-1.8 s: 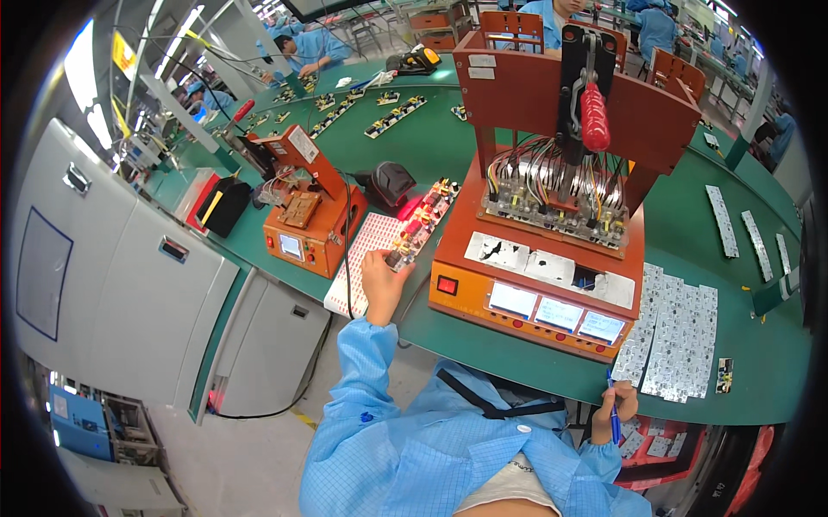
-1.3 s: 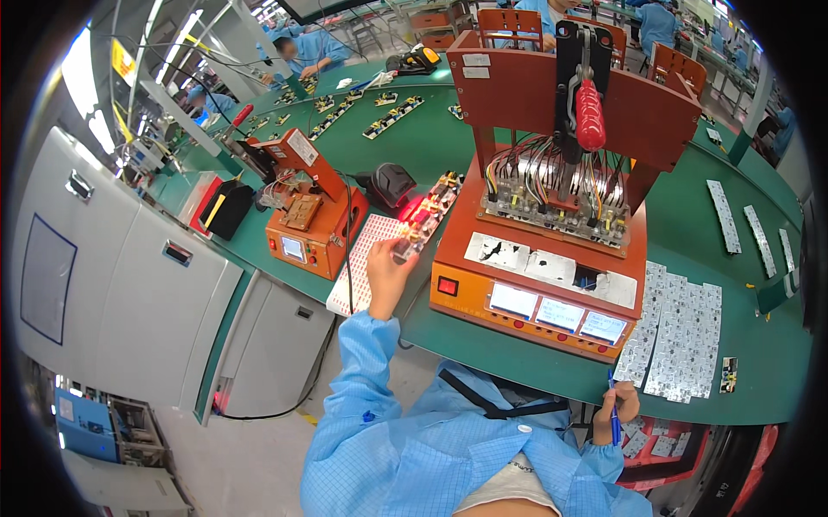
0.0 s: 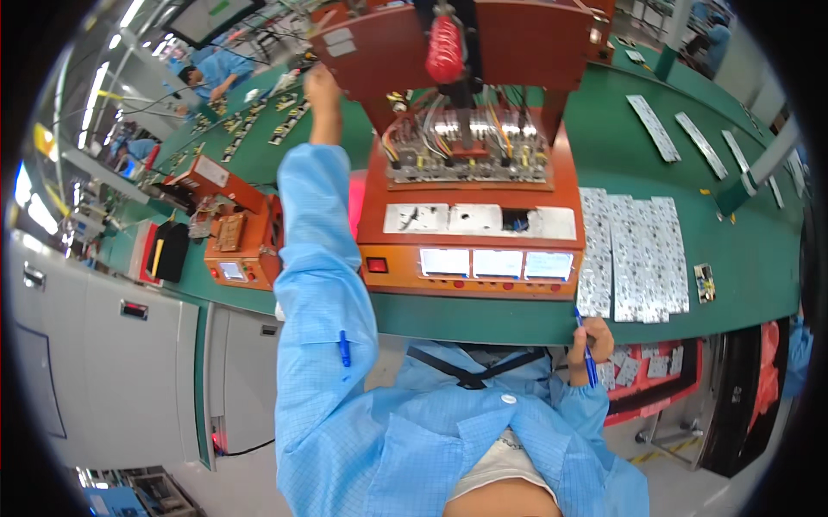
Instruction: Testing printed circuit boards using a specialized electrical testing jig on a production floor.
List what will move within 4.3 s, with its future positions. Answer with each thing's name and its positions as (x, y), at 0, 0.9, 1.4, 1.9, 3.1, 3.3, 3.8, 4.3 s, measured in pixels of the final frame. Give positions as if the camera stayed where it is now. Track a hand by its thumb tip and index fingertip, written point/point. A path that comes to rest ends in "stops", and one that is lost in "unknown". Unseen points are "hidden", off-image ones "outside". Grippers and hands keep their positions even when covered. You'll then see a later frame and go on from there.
blue pen: (586, 349) (601, 224) (593, 213) (592, 206) (593, 332) (639, 155) (692, 140) (672, 330)
long circuit board panel: (653, 128) (653, 128) (653, 128) (653, 128) (653, 128) (627, 112) (634, 131) (621, 328)
left hand: (304, 70)/(314, 71) (485, 56)/(463, 56) (470, 6)/outside unknown
right hand: (579, 324)/(583, 326) (598, 199)/(595, 213) (583, 190)/(587, 207) (586, 174)/(566, 186) (582, 298)/(586, 287) (634, 148)/(646, 143) (656, 137)/(649, 144) (633, 346)/(647, 336)

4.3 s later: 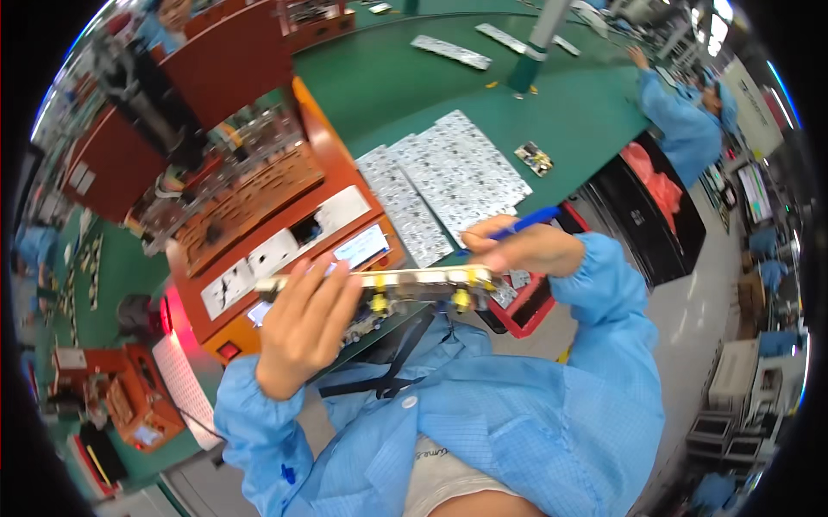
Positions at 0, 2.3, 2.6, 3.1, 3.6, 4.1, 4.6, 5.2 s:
blue pen: (515, 227) (437, 261) (496, 259) (407, 315) (414, 324) (372, 354) (352, 372) (334, 370)
long circuit board panel: (382, 287) (242, 220) stops
right hand: (482, 267)/(495, 248) (426, 253)/(397, 253) (481, 242)/(446, 250) (385, 324)/(386, 316) (389, 329)/(388, 322) (349, 353)/(344, 351) (327, 369)/(329, 365) (312, 372)/(311, 368)

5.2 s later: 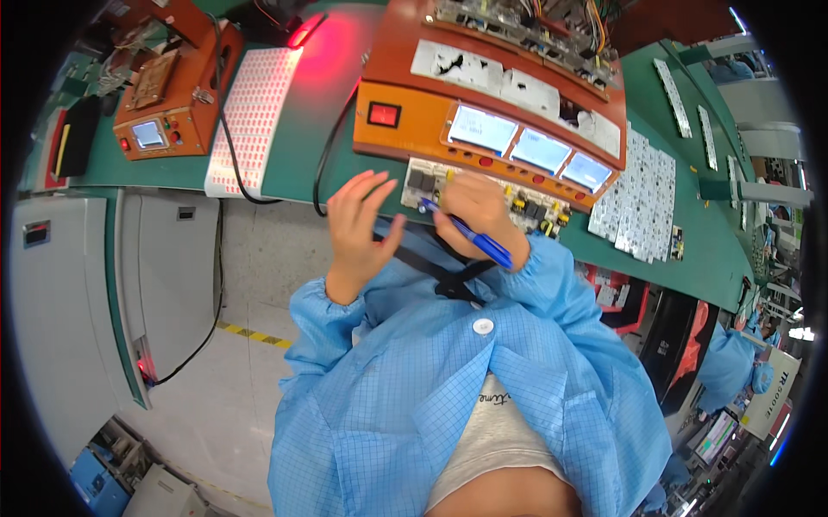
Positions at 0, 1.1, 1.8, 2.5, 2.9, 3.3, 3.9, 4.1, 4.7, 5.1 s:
blue pen: (468, 234) (589, 282) (579, 271) (555, 260) (551, 259) (554, 260) (552, 261) (550, 261) (555, 262) (617, 227)
long circuit board panel: (489, 202) (463, 192) (308, 102) (331, 49) (337, 42) (344, 20) outside hidden hidden hidden
left hand: (390, 215)/(382, 183) (380, 245)/(361, 236) (302, 164)/(267, 165) (312, 108)/(279, 105) (316, 101)/(285, 93) (330, 70)/(299, 63) outside outside unknown
right hand: (441, 216)/(449, 212) (582, 258)/(590, 259) (573, 246)/(582, 249) (548, 235)/(553, 240) (543, 237)/(550, 240) (546, 237)/(555, 239) (545, 242)/(552, 245) (542, 239)/(549, 242) (547, 236)/(555, 240) (626, 199)/(619, 184)

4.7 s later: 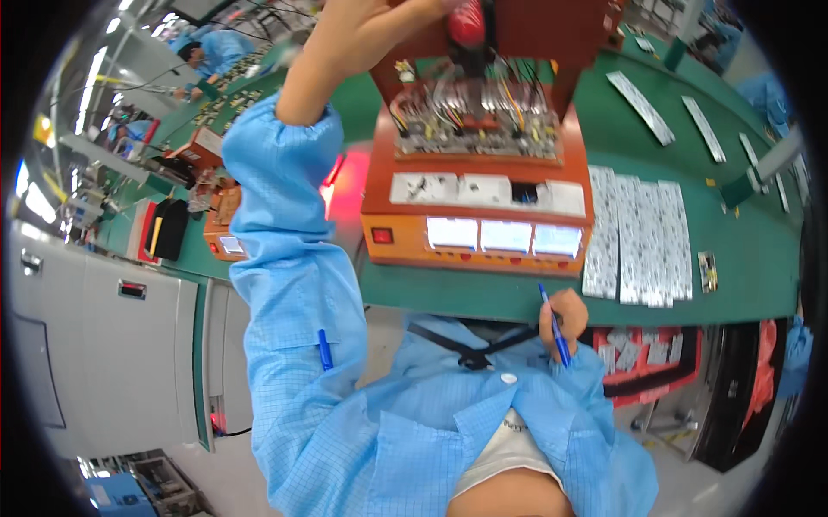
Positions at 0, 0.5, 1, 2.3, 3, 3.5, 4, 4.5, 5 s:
blue pen: (555, 327) (595, 278) (576, 250) (585, 259) (555, 181) (543, 341) (633, 126) (678, 175) (624, 335)
long circuit board panel: (476, 142) (476, 142) (476, 142) (476, 142) (474, 136) (473, 295) stops
long circuit board panel: (640, 107) (640, 107) (640, 107) (640, 107) (640, 107) (640, 107) (611, 94) (634, 144) (563, 321)
red-handled clamp lever: (466, 22) hidden hidden hidden outside stops
left hand: outside (497, 32)/outside (502, 35)/outside outside (389, 165)/(381, 144) (409, 315)/(396, 305) (389, 306)/(368, 294) (419, 280)/(397, 257) (490, 306)/(516, 307)
right hand: (544, 304)/(551, 306) (594, 248)/(587, 236) (575, 234)/(574, 212) (585, 226)/(581, 207) (538, 175)/(552, 169) (535, 331)/(544, 327) (626, 123)/(637, 116) (645, 165)/(642, 175) (581, 364)/(611, 349)

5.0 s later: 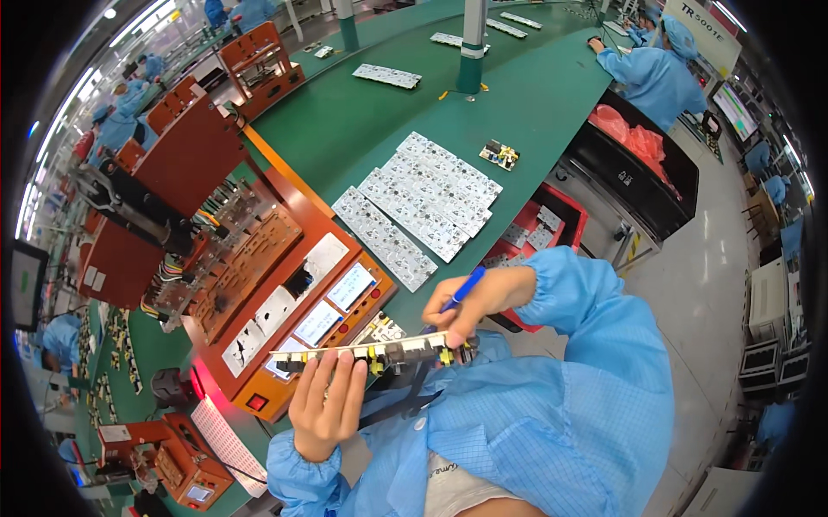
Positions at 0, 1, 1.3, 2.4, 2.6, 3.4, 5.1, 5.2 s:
blue pen: (458, 293) (370, 283) (349, 246) hidden hidden (326, 394) (443, 285) (447, 282)
long circuit board panel: (379, 333) (379, 333) (379, 333) (379, 333) (379, 333) (379, 333) (341, 391) (339, 390)
long circuit board panel: (375, 354) (287, 307) (252, 294) (241, 281) stops
left hand: (351, 379)/(363, 363) (258, 378)/(228, 373) (241, 366)/(219, 362) (273, 445)/(254, 449) (297, 444)/(279, 448) (329, 434)/(320, 433) (346, 437)/(326, 422) (343, 438)/(325, 424)
right hand: (446, 350)/(462, 311) (352, 291)/(326, 252) (325, 266)/(337, 244) unknown

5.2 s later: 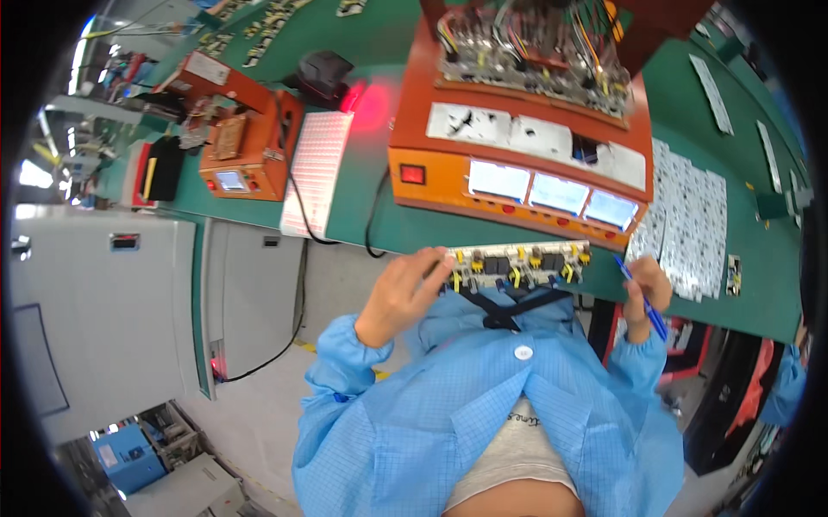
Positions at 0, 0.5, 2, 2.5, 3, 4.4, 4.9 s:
blue pen: (643, 299) (644, 305) (613, 305) (614, 307) (613, 307) (625, 236) (625, 235)
long circuit board panel: (511, 266) (398, 147) (377, 117) (385, 82) (393, 66) hidden hidden
left hand: (433, 284)/(445, 264) (378, 229)/(331, 226) (374, 169)/(343, 158) (382, 131)/(355, 122) (394, 100)/(366, 89) unknown
right hand: (631, 284)/(632, 281) (640, 286)/(641, 289) (610, 285)/(614, 290) (610, 285)/(614, 288) (606, 287)/(612, 289) (626, 216)/(628, 204) (622, 215)/(627, 202)

